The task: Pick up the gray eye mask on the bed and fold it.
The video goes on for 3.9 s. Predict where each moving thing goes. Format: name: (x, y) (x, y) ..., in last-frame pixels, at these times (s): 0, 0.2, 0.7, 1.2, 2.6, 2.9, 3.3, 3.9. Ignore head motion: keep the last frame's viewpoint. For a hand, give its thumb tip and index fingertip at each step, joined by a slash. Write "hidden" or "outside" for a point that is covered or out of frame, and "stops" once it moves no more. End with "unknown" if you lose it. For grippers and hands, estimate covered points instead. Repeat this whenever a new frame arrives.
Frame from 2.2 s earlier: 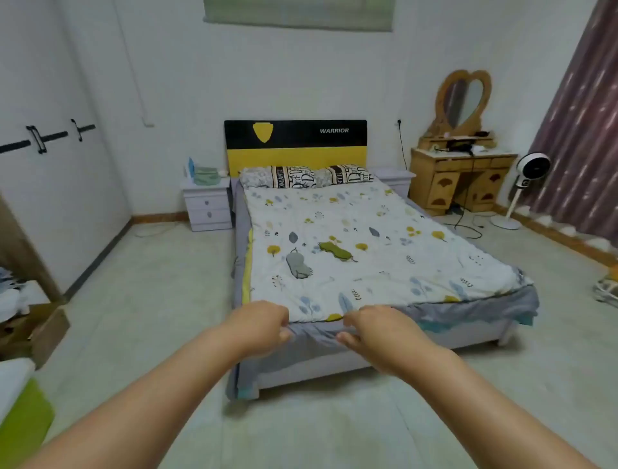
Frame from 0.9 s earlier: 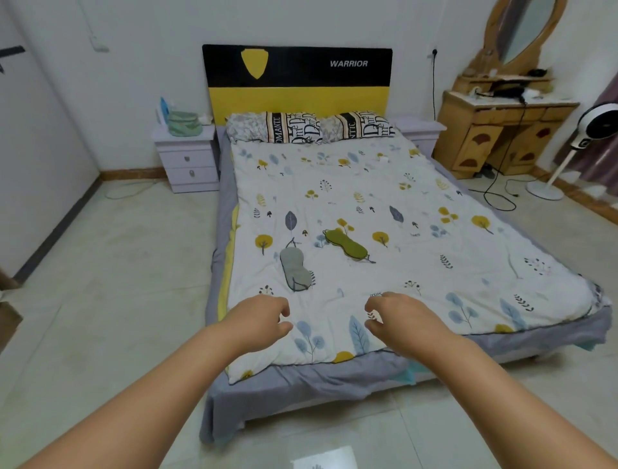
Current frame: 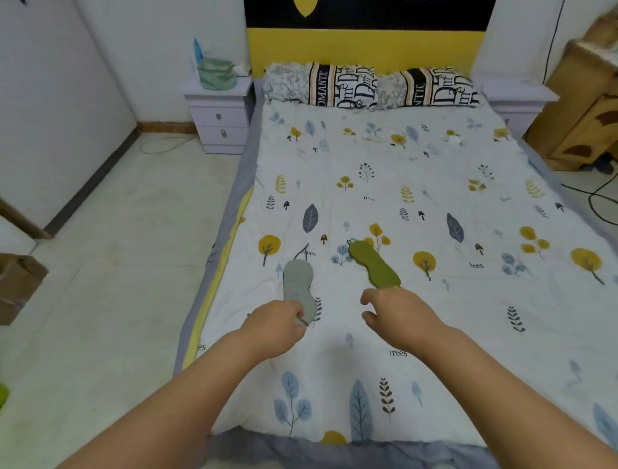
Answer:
gray eye mask with pink back: (299, 288) (299, 288) (299, 288) (297, 292) (314, 299) (338, 308) (319, 308) (314, 310)
left hand: (303, 321)/(301, 311) (295, 302)/(295, 296) (290, 296)/(289, 300) (295, 305)/(280, 305) (284, 302)/(279, 296) (296, 296)/(302, 297) (293, 302)/(299, 302) (297, 309)/(301, 304)
right hand: (366, 305)/(366, 299) (346, 283)/(348, 281) (322, 273)/(320, 272) (308, 273)/(304, 264) (337, 293)/(342, 288) (360, 308)/(367, 303) (329, 308)/(329, 294) (324, 314)/(318, 303)

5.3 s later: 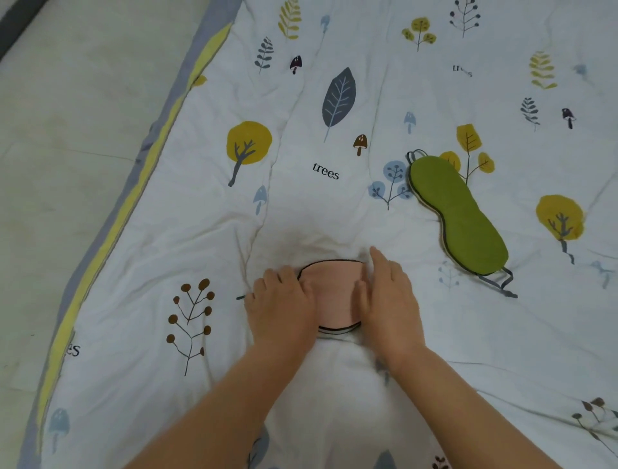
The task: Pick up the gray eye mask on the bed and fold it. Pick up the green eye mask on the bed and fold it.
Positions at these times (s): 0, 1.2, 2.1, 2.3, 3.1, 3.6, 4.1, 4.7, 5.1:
gray eye mask with pink back: (333, 295) (301, 190) (303, 196) stops
green eye mask with beige back: (458, 215) (458, 215) (458, 215) (458, 215) (455, 218) (462, 265) (468, 281) (431, 266) (414, 266)
left hand: (303, 275)/(287, 272) (284, 187)/(274, 157) (350, 176)/(354, 170) (392, 200)/(397, 200) (426, 190)/(432, 148) (420, 221)/(408, 220) (412, 251)/(401, 256) (416, 256)/(406, 248) (389, 240)/(389, 236)
right hand: (362, 277)/(371, 245) (317, 188)/(328, 162) (367, 191)/(358, 199) (425, 220)/(418, 234) (480, 251)/(495, 256) (521, 278)/(530, 270) (517, 308)/(538, 314) (420, 283)/(408, 269) (419, 261)/(440, 234)

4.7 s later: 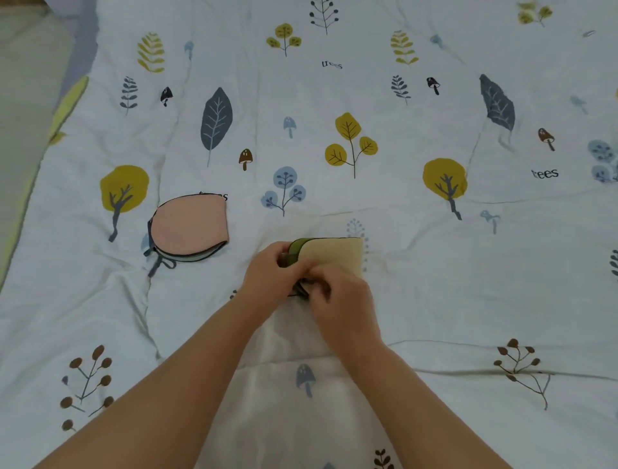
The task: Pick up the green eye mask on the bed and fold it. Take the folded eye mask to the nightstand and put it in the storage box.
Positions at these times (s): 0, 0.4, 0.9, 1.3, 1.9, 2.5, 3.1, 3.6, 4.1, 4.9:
gray eye mask with pink back: (189, 226) (189, 226) (189, 226) (189, 226) (189, 226) (189, 226) (192, 257) (148, 265) hidden hidden
green eye mask with beige back: (328, 261) (319, 265) (318, 269) (318, 268) (288, 260) (185, 215) (194, 224) (156, 218) outside hidden
left hand: (312, 256)/(306, 250) (285, 247)/(289, 242) (310, 262)/(297, 226) (310, 260)/(294, 224) (260, 242)/(254, 234) (149, 206)/(145, 203) (162, 216)/(157, 207) (118, 205)/(117, 173) unknown
right hand: (317, 283)/(305, 271) (323, 258)/(337, 226) (324, 262)/(341, 225) (324, 260)/(342, 223) (305, 241)/(319, 231) (199, 195)/(211, 178) (196, 205)/(222, 216) (173, 192)/(190, 209) outside unknown

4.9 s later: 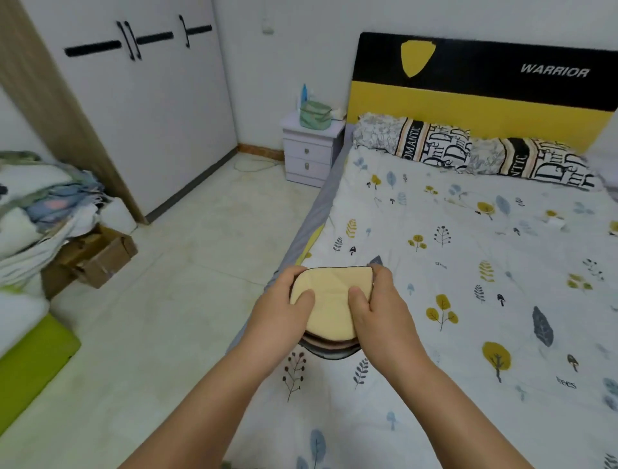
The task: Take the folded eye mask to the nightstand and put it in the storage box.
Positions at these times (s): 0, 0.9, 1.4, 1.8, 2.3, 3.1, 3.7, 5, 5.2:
gray eye mask with pink back: (330, 346) outside outside outside outside (98, 96) (182, 74) (269, 58) (278, 58)
green eye mask with beige back: (330, 302) outside outside outside (32, 150) (127, 107) (199, 84) (278, 65) (286, 65)
left hand: (308, 290)/(317, 269) outside outside outside (16, 138)/(14, 126) (123, 101)/(124, 92) (195, 80)/(198, 73) (276, 62)/(277, 61) (284, 64)/(285, 60)
right hand: (354, 282)/(362, 259) (13, 297)/(13, 291) outside outside (53, 136)/(53, 134) (142, 99)/(141, 99) (211, 79)/(209, 79) (286, 62)/(284, 60) (293, 63)/(292, 60)

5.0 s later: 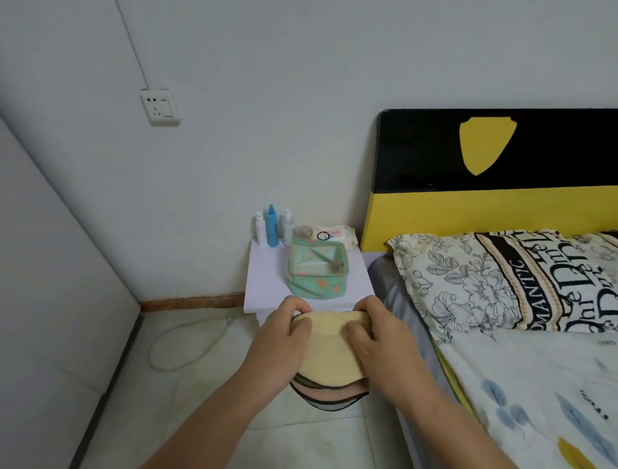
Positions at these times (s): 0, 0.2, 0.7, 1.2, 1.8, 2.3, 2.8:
gray eye mask with pink back: (329, 396) (334, 343) (320, 255) (327, 245) (323, 257) (318, 278) (317, 287)
green eye mask with beige back: (329, 347) (333, 305) (322, 236) (328, 232) (323, 247) (317, 268) (317, 277)
left hand: (305, 318)/(315, 319) (313, 285)/(322, 284) (310, 225)/(316, 220) (315, 225)/(321, 219) (314, 237)/(315, 236) (312, 258)/(311, 258) (310, 268)/(309, 267)
right hand: (353, 321)/(353, 324) (352, 285)/(354, 287) (336, 222)/(334, 223) (336, 223)/(337, 221) (327, 238)/(329, 236) (322, 258)/(322, 257) (322, 267)/(321, 266)

